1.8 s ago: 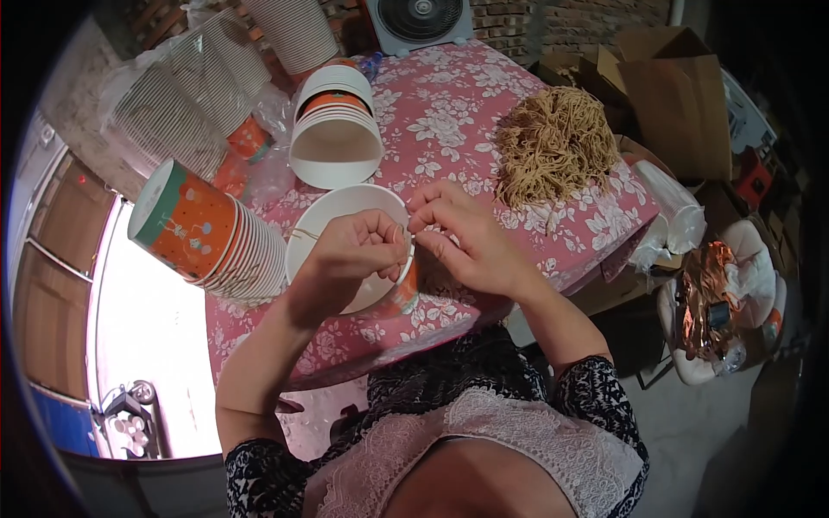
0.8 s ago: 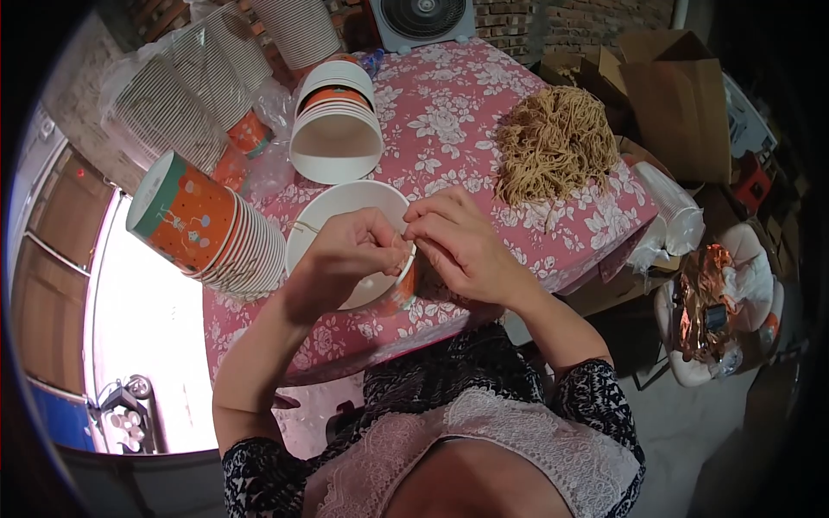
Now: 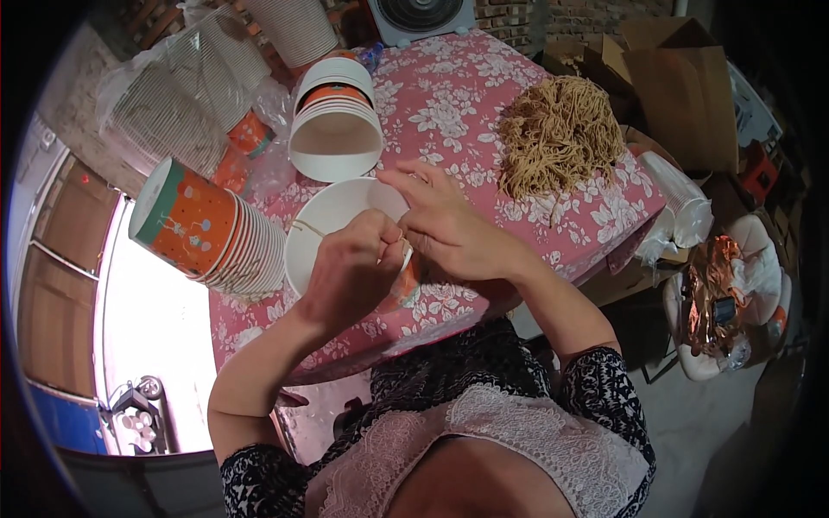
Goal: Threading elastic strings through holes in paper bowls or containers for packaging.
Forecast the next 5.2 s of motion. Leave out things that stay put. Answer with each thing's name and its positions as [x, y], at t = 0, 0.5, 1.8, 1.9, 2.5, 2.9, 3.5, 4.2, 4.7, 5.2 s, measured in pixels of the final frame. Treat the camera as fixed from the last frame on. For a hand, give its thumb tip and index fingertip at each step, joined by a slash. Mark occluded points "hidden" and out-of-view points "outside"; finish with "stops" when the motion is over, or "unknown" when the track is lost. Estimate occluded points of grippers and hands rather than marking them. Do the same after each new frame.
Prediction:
orange and green paper bucket: [337, 214] [341, 210] [355, 205] [352, 204] [353, 217] [357, 229] [360, 227] [364, 232] [368, 241] [361, 244]
tan elastic string: [315, 231] [316, 231] [320, 225] [320, 225] [332, 227] [355, 230] [353, 228] [364, 234] [371, 231] [372, 222]
left hand: [393, 241]/[386, 238] [394, 242]/[385, 240] [388, 245]/[382, 252] [390, 248]/[385, 256] [384, 261]/[381, 266] [393, 284]/[388, 276] [396, 280]/[390, 276] [395, 286]/[399, 276] [361, 276]/[362, 283] [307, 268]/[320, 255]
right hand: [411, 234]/[417, 231] [405, 243]/[408, 240] [418, 279]/[425, 271] [416, 278]/[423, 270] [413, 278]/[418, 276] [415, 266]/[420, 259] [412, 279]/[413, 275] [416, 272]/[415, 278] [425, 264]/[432, 268] [432, 247]/[434, 245]

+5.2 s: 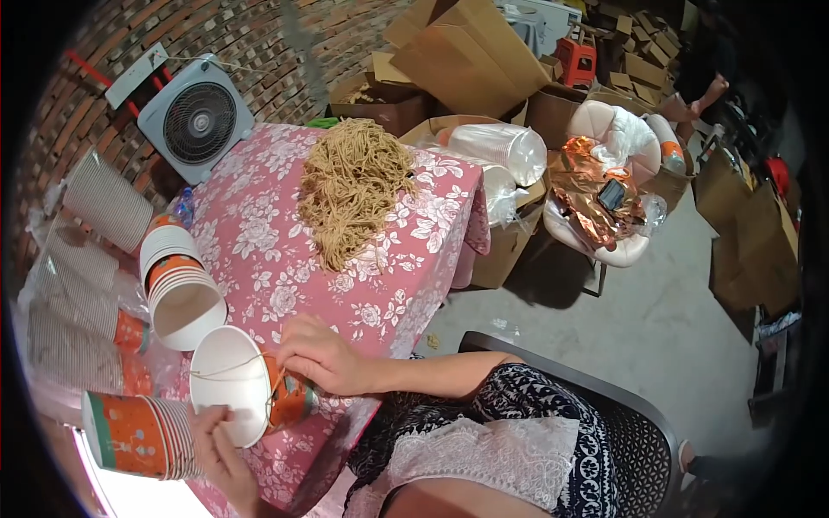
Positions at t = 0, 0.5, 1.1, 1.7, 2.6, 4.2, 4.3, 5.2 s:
orange and green paper bucket: [249, 387] [247, 387] [247, 387] [247, 387] [247, 387] [178, 506] outside [75, 444]
tan elastic string: [242, 366] [239, 371] [239, 371] [239, 371] [239, 371] outside outside hidden
left hand: [220, 431]/[221, 416] [196, 475]/[189, 459] [384, 463]/[416, 442] [408, 417]/[425, 403] [383, 461]/[384, 450] outside outside [262, 487]/[263, 481]
right hand: [288, 363]/[290, 360] [320, 339]/[316, 340] [366, 457]/[365, 460] [353, 509]/[347, 508] [367, 495]/[372, 494] [232, 488]/[202, 488] [209, 514]/[187, 508] unknown

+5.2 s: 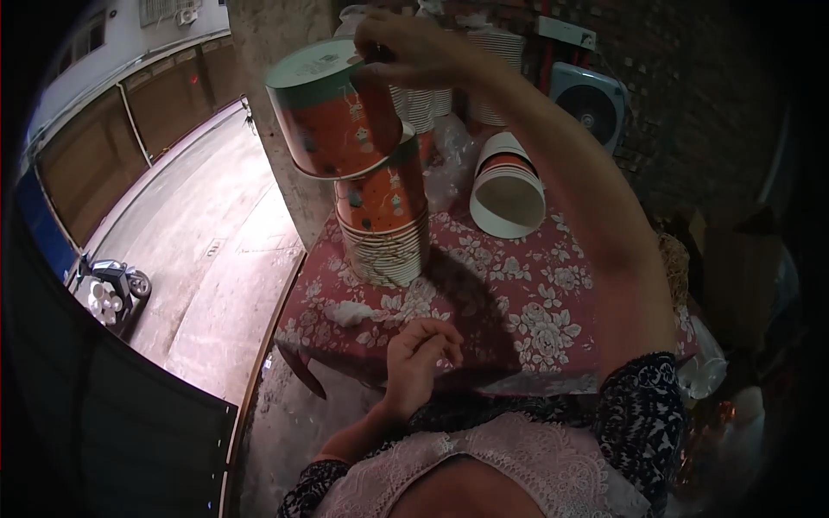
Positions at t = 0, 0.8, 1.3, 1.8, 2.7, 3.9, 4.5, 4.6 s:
orange and green paper bucket: [334, 110] [372, 169] stops
orange and green paper bucket: [508, 206] [508, 206] [514, 209] [502, 210] [500, 221] [508, 271] [570, 271] [570, 271]
tan elastic string: hidden hidden hidden hidden hidden [638, 278] [566, 330] [564, 339]
left hand: [441, 336]/[453, 335] [489, 340]/[496, 341] [506, 183]/[510, 178] [492, 175]/[496, 172] [487, 184]/[488, 176] [498, 229]/[489, 217] [551, 355]/[565, 323] [555, 363]/[565, 327]
right hand: [357, 76]/[368, 53] [460, 250]/[444, 224] [571, 324]/[562, 319] [618, 339]/[608, 338] [638, 314]/[629, 315] [633, 290]/[634, 288] [577, 332]/[576, 328] [574, 343]/[573, 341]

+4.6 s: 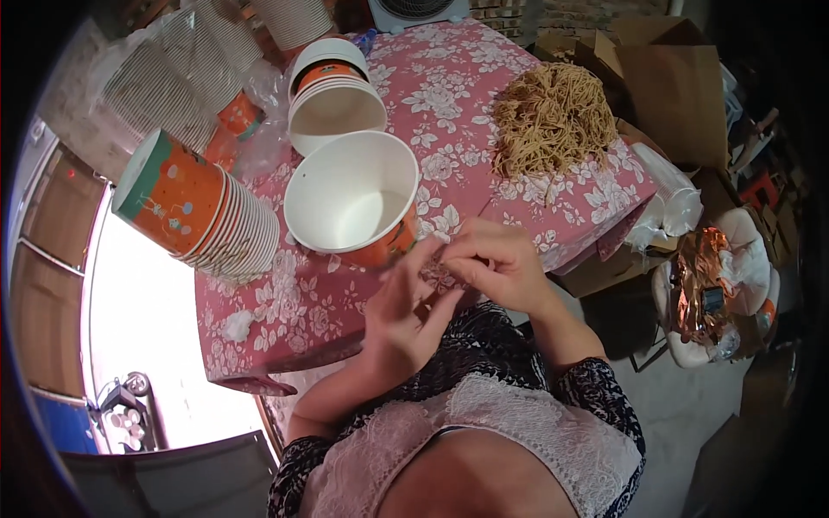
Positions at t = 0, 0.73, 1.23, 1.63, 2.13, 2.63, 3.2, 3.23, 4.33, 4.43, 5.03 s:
orange and green paper bucket: [355, 198] [355, 198] [355, 198] [355, 198] [360, 166] [359, 163] [359, 154] [361, 152] [376, 153] stops
tan elastic string: [438, 263] [422, 297] [423, 290] [423, 224] [413, 218] [412, 211] [416, 206] [416, 205] [436, 192] [432, 194] [426, 205]
left hand: [443, 294]/[431, 249] [423, 304]/[421, 298] [406, 294]/[403, 290] [347, 189]/[354, 186] [390, 210]/[398, 210] [400, 214]/[402, 219] [385, 190]/[387, 203] [387, 188]/[392, 200] [419, 202]/[414, 204] stops
right hand: [453, 264]/[450, 261] [434, 296]/[420, 269] [434, 290]/[434, 291] [431, 231]/[439, 243] [421, 219]/[431, 232] [413, 216]/[423, 229] [425, 217]/[427, 213] [425, 218]/[427, 214] [451, 190]/[440, 183] [449, 198]/[440, 189] [439, 220]/[438, 213]

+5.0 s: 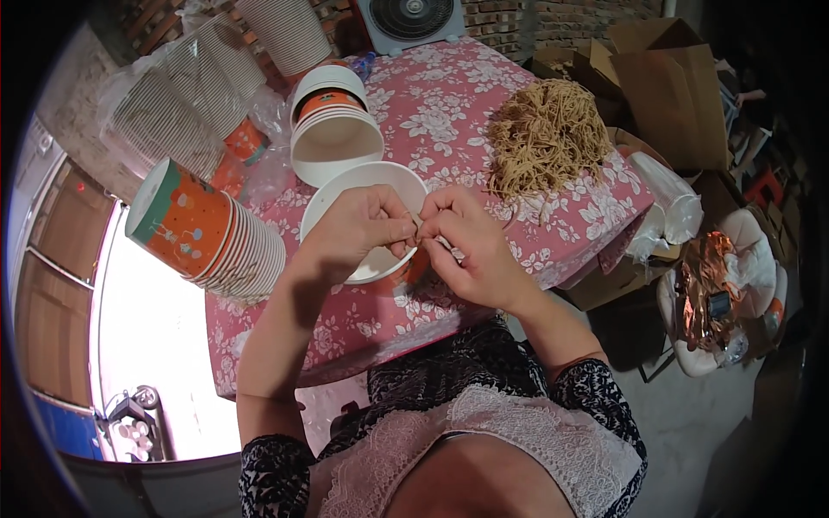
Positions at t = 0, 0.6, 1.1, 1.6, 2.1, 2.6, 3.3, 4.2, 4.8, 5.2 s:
orange and green paper bucket: [365, 184] [364, 193] [371, 202] [370, 205] [376, 197] [374, 201] [364, 208] [366, 205] [367, 205] [361, 219]
tan elastic string: [418, 229] [416, 223] [415, 230] [414, 237] [406, 236] [388, 235] [403, 242] [416, 252] [421, 272] [449, 268]
left hand: [410, 226]/[406, 224] [416, 240]/[410, 228] [408, 234]/[404, 235] [404, 238]/[403, 238] [385, 223]/[384, 231] [373, 231]/[372, 231] [397, 248]/[392, 248] [390, 243]/[388, 242] [376, 232]/[374, 240] [302, 224]/[307, 208]
right hand: [431, 243]/[429, 237] [429, 230]/[412, 202] [428, 229]/[412, 218] [423, 242]/[425, 240] [420, 265]/[426, 260] [407, 256]/[412, 248] [410, 246]/[406, 250] [436, 247]/[424, 248] [451, 294]/[454, 294] [506, 285]/[499, 289]

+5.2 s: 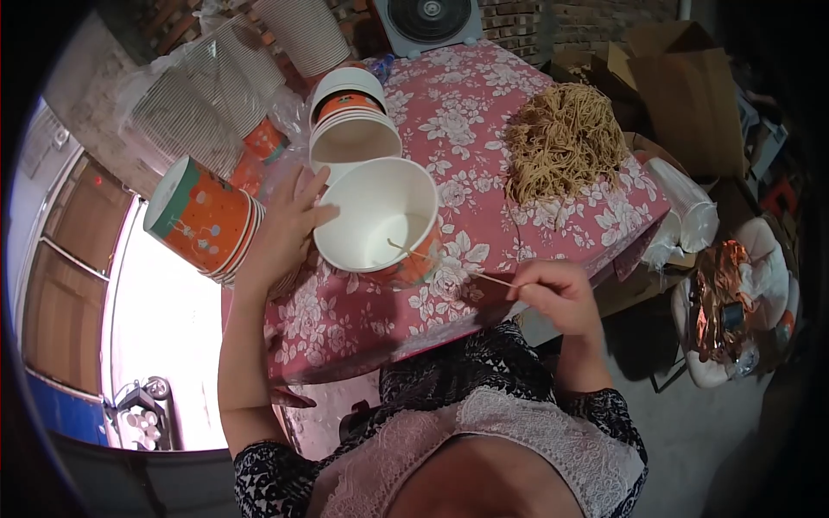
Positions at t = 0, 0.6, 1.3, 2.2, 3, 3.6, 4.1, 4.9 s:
orange and green paper bucket: [380, 220] [366, 216] [387, 223] [387, 222] [385, 213] [382, 207] [377, 193] [358, 193]
tan elastic string: [464, 271] [375, 176] [396, 211] [391, 213] [386, 204] [372, 195] [434, 226] [335, 209]
left hand: [320, 223]/[326, 208] [441, 223]/[443, 200] [450, 309]/[447, 311] [352, 238]/[357, 234] [394, 251]/[401, 243] [399, 242]/[393, 250] [412, 228]/[415, 236] [431, 225]/[434, 224]
right hand: [520, 290]/[513, 293] [510, 209]/[487, 226] [480, 269]/[480, 238] [435, 277]/[442, 280] [424, 268]/[432, 274] [435, 264]/[439, 257] [447, 221]/[444, 223] [426, 207]/[412, 191]

